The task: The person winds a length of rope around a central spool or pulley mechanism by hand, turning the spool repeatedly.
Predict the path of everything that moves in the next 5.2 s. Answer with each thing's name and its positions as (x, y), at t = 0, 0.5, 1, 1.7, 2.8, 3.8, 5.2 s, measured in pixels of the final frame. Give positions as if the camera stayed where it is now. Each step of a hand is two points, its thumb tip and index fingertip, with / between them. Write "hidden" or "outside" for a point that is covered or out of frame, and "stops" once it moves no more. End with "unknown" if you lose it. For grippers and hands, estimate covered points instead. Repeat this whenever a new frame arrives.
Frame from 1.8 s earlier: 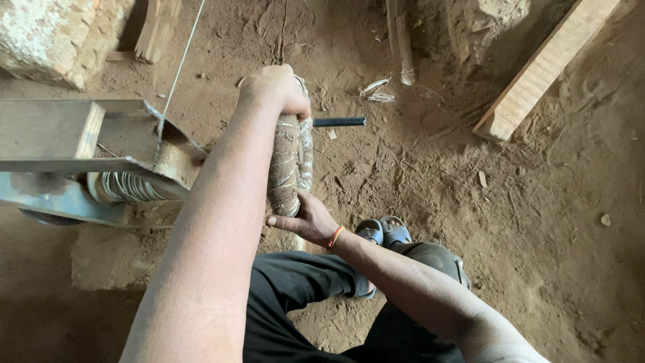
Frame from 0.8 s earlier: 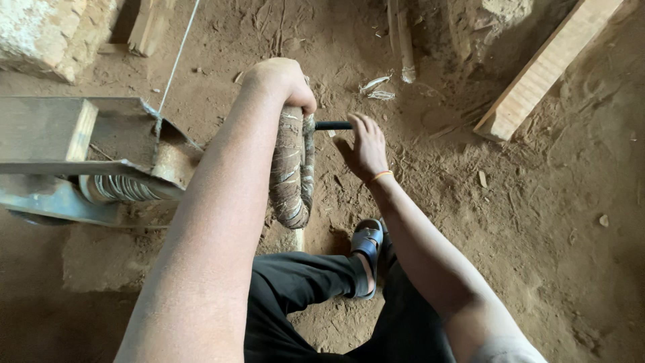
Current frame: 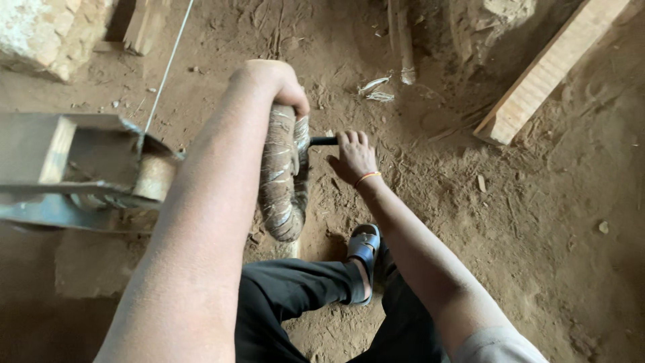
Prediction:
left hand: (297, 118)/(286, 114) (300, 109)/(284, 98) (284, 144)/(269, 82) (287, 112)/(268, 78) (286, 108)/(270, 79) (290, 104)/(282, 99) (289, 108)/(279, 102)
right hand: (330, 158)/(339, 133) (327, 162)/(339, 136) (329, 164)/(339, 138) (332, 179)/(339, 148) (327, 181)/(340, 157) (321, 174)/(332, 166) (311, 185)/(334, 192)

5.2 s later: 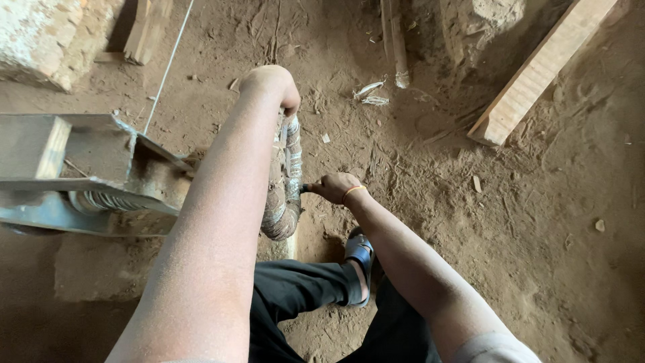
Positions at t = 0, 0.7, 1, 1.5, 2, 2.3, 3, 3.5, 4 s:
left hand: (281, 113)/(272, 108) (286, 153)/(251, 101) (274, 149)/(256, 98) (278, 135)/(253, 93) (275, 121)/(260, 97) (275, 116)/(267, 104) (278, 120)/(274, 112) (279, 123)/(270, 108) (278, 108)/(265, 79)
right hand: (305, 187)/(327, 194) (301, 182)/(326, 189) (304, 187)/(327, 195) (302, 197)/(325, 200) (302, 204)/(326, 209) (300, 208)/(330, 217) (298, 215)/(329, 223) (299, 216)/(328, 222) (297, 214)/(325, 218)

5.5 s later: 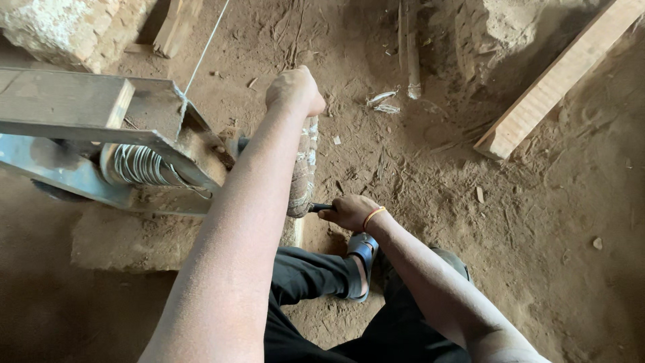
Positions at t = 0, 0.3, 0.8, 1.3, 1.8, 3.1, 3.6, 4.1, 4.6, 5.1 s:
left hand: (305, 104)/(299, 93) (305, 103)/(299, 92) (302, 101)/(300, 99) (308, 105)/(302, 95) (308, 105)/(301, 96) (311, 104)/(306, 105) (312, 105)/(306, 106) (315, 83)/(298, 66) (306, 124)/(291, 73) (306, 108)/(293, 77)
right hand: (319, 216)/(341, 217) (319, 217)/(339, 214) (319, 221)/(340, 214) (320, 225)/(340, 216) (328, 216)/(335, 207) (302, 224)/(300, 199) (301, 229)/(307, 200) (291, 226)/(291, 185) (286, 218)/(291, 189) (286, 202)/(299, 180)

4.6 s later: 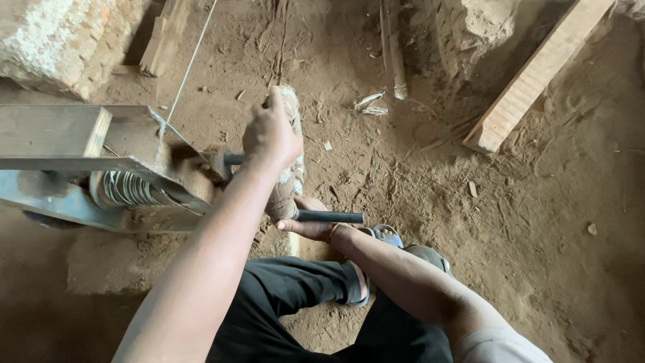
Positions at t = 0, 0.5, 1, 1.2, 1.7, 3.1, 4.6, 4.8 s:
left hand: (289, 135)/(269, 85) (288, 118)/(273, 88) (288, 115)/(282, 107) (289, 116)/(284, 109) (289, 116)/(286, 107) (300, 104)/(291, 104) (269, 188)/(284, 193) (271, 208)/(266, 184)
right hand: (275, 230)/(281, 199) (275, 213)/(289, 190) (272, 194)/(278, 216) (272, 189)/(279, 216) (321, 194)/(313, 169) (349, 154)/(329, 148) (343, 127)/(326, 123) (344, 126)/(327, 123)

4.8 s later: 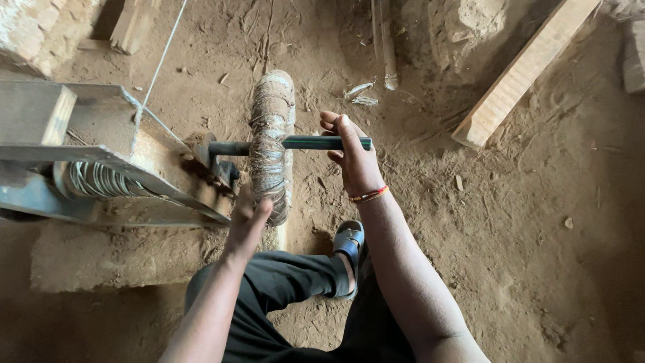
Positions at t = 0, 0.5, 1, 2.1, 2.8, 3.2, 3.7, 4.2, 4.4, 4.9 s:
left hand: (266, 206)/(258, 179) (269, 217)/(279, 186) (264, 219)/(275, 184) (262, 215)/(275, 194) (272, 208)/(280, 203) (266, 234)/(260, 194) (271, 234)/(280, 200) (274, 227)/(278, 205) (263, 229)/(263, 187) (263, 229)/(276, 192)
right hand: (345, 121)/(326, 116) (347, 121)/(331, 115) (310, 110)/(323, 102) (312, 68)/(334, 85) (311, 55)/(329, 70) (312, 49)/(333, 70) (312, 49)/(330, 68) (315, 48)/(333, 66) (318, 47)/(336, 67) (306, 71)/(324, 79)

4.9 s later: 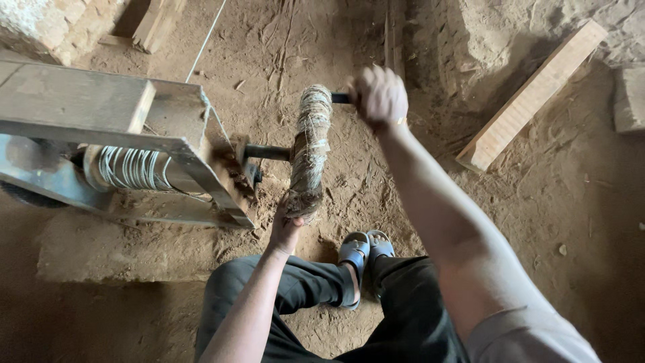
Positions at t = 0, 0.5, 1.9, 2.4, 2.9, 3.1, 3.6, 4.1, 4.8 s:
left hand: (299, 222)/(305, 190) (302, 206)/(310, 203) (305, 200)/(295, 175) (343, 147)/(308, 94) (324, 134)/(313, 80) (331, 127)/(312, 87) (326, 107)/(317, 99) stops
right hand: (350, 79)/(363, 88) (338, 102)/(354, 97) (338, 109)/(350, 111) (337, 110)/(349, 110) (337, 127)/(350, 106) (337, 131)/(350, 112) (334, 140)/(347, 117) (332, 143)/(345, 122) (331, 151)/(343, 134)

